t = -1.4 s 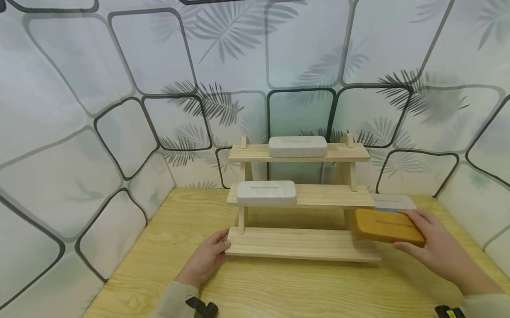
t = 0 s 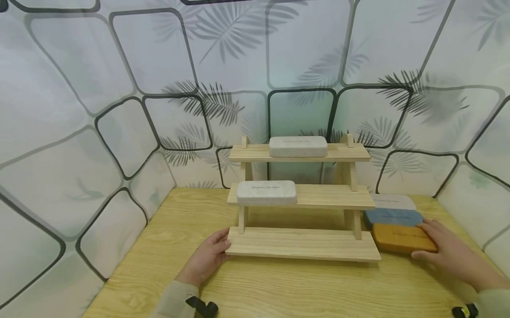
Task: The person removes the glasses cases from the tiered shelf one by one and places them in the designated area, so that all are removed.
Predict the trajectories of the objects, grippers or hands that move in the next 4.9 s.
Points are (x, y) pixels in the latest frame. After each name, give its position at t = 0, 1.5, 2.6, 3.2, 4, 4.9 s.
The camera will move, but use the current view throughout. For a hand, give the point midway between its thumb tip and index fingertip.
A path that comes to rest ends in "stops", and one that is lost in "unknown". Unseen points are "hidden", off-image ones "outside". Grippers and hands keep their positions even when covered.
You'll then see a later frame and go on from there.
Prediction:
right hand: (411, 236) (406, 235) (404, 228) (396, 212) (371, 206) (333, 205)

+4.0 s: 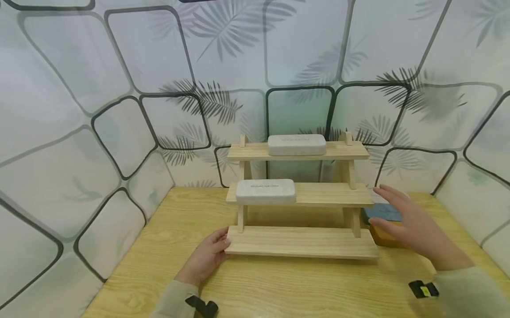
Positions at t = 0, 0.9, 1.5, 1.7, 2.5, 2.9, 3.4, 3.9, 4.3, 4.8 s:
right hand: (370, 204) (331, 203) (316, 200) (310, 199) (292, 192) (286, 189) (276, 187) (273, 189) stops

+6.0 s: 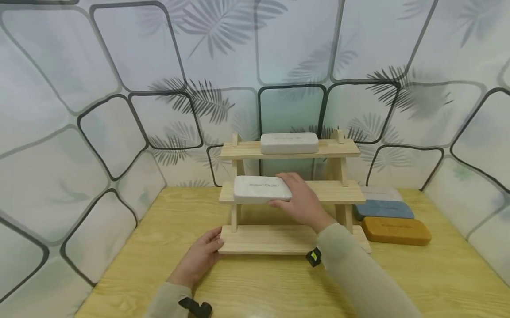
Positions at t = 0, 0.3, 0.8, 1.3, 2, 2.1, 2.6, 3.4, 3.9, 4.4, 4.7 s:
white glasses case: (263, 189) (266, 188) (274, 188) (282, 188) (308, 192) (312, 193) (335, 199) (368, 208) (391, 220) (404, 232) (410, 239)
right hand: (271, 189) (274, 187) (283, 187) (291, 188) (316, 191) (320, 192) (343, 198) (377, 207) (400, 217) (413, 228) (421, 238)

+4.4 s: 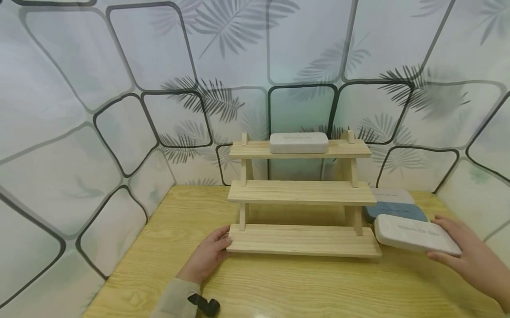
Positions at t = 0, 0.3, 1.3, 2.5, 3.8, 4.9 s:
white glasses case: (416, 235) (422, 243) (424, 257) (407, 260) stops
right hand: (426, 232) (434, 241) (429, 253) (426, 250) (395, 211) (361, 189)

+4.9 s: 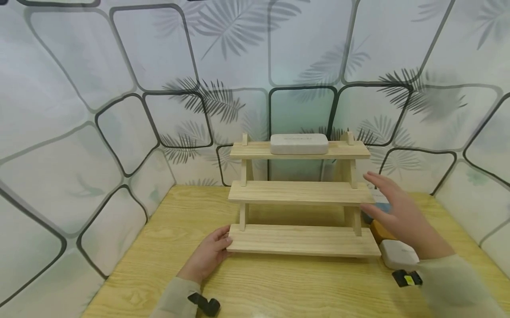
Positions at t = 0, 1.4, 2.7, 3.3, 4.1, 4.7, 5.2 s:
right hand: (360, 189) (326, 150) (306, 142) (305, 143) (306, 144) (307, 146) (309, 149)

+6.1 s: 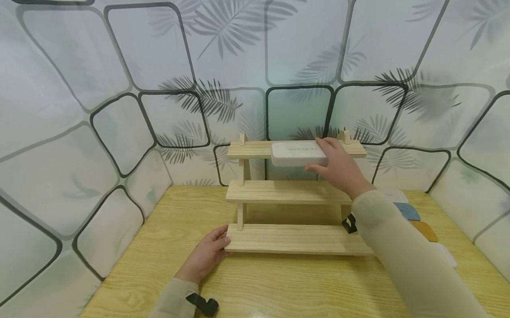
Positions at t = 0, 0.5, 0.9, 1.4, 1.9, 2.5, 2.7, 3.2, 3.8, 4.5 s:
white glasses case: (301, 154) (302, 157) (305, 158) (313, 161) (317, 165) (329, 170) (333, 174) (341, 182) (356, 193) (374, 206)
right hand: (311, 153) (312, 155) (315, 157) (323, 161) (328, 164) (340, 170) (343, 174) (352, 182) (365, 195) (382, 208)

